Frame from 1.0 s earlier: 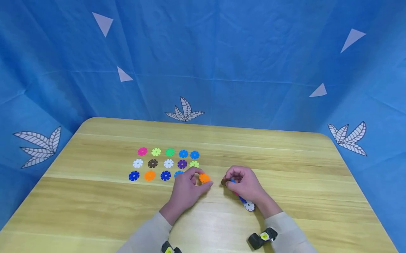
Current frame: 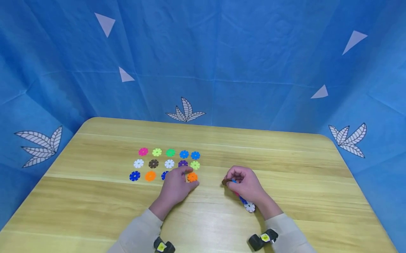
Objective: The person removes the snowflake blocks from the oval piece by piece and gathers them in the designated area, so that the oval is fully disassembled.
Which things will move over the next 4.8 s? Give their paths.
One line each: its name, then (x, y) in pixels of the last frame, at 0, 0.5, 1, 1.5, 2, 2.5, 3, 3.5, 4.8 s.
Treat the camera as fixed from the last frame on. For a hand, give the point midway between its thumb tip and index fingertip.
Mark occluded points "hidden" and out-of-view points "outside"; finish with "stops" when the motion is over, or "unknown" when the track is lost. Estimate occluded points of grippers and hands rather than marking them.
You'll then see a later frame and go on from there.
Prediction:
brown snowflake block: (225, 182) (224, 179) (220, 178) (216, 179) (213, 180) (213, 182) (212, 183) (203, 183) (148, 188)
light blue snowflake block: (234, 181) (232, 180) (229, 181) (224, 181) stops
pink snowflake block: (237, 193) (234, 191) (232, 188) (229, 186) (228, 186) (227, 186) (225, 186) (227, 185) (228, 184)
dark blue snowflake block: (243, 200) (239, 198) (235, 198) stops
white snowflake block: (250, 207) (245, 206) (241, 205) (239, 203) stops
left hand: (198, 176) (198, 176) (202, 178) (211, 179) (218, 182) (217, 184) (216, 184) (204, 184) (152, 190)
right hand: (229, 182) (226, 179) (223, 180) stops

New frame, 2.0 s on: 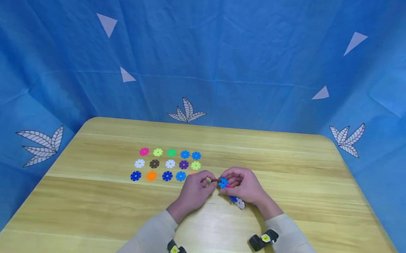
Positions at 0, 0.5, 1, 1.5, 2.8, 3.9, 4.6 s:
brown snowflake block: (214, 181) (214, 182) (213, 183) (204, 183) (149, 188) (131, 189) (130, 189)
left hand: (219, 182) (218, 184) (217, 184) (205, 185) (153, 190) (134, 187) (139, 183)

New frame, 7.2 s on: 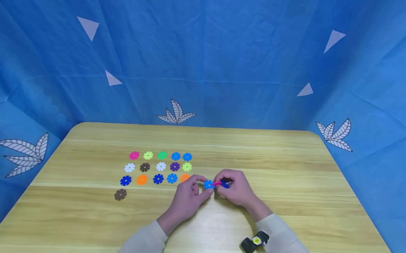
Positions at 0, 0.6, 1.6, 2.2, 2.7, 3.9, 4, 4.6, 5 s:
light blue snowflake block: (209, 185) (209, 186) (200, 186) (193, 189) (176, 189) (139, 192) stops
left hand: (212, 185) (214, 186) (206, 186) (198, 189) (183, 188) (146, 190) (145, 191) (142, 191) (141, 191)

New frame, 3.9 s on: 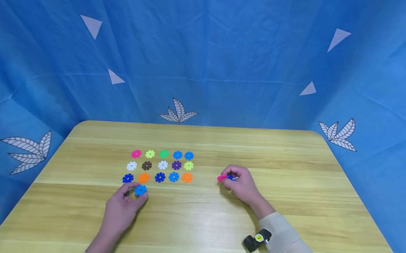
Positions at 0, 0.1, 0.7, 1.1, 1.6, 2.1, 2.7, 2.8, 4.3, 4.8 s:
pink snowflake block: (222, 178) (222, 178) (221, 177) (219, 174) (216, 175) (214, 174) (210, 179) (208, 180) (205, 185) (204, 186)
dark blue snowflake block: (231, 177) (231, 177) (230, 178) (226, 177) (223, 178) (221, 177) (217, 179) (216, 180) (213, 183) (213, 183)
white snowflake block: hidden hidden hidden (232, 179) (231, 179) (229, 179) (225, 179) (224, 180) (221, 180) (220, 180)
left hand: (148, 188) (147, 189) (144, 190) (143, 190) (144, 188) (166, 189) (193, 190) (198, 189) (210, 188) (208, 188)
right hand: (223, 179) (223, 179) (222, 179) (221, 179) (220, 179) (218, 178) (217, 180) (216, 180) (212, 185) (211, 184)

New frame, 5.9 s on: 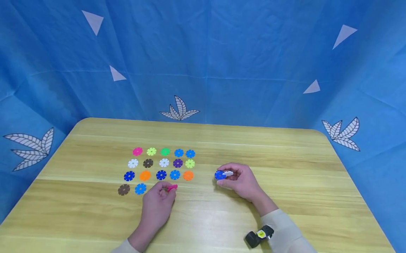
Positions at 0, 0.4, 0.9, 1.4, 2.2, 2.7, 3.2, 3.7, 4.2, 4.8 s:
pink snowflake block: (172, 187) (163, 189) (157, 189) stops
dark blue snowflake block: (220, 175) (220, 175) (220, 175) (220, 175) (218, 174) (214, 173) (215, 178) stops
left hand: (177, 188) (168, 190) (163, 190) (160, 187) (170, 187) (181, 189) (198, 189) (214, 183) (218, 180) (219, 180)

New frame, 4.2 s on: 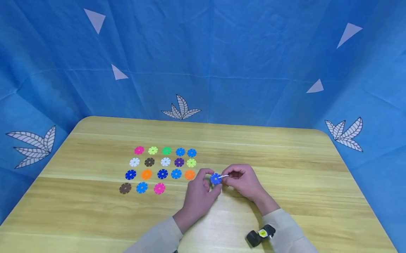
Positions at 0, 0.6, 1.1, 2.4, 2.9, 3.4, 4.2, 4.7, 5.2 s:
dark blue snowflake block: (216, 179) (216, 179) (216, 181) (214, 185) (193, 186) (185, 186) (174, 186) stops
left hand: (219, 179) (220, 180) (220, 181) (219, 184) (199, 186) (192, 184) (180, 185) stops

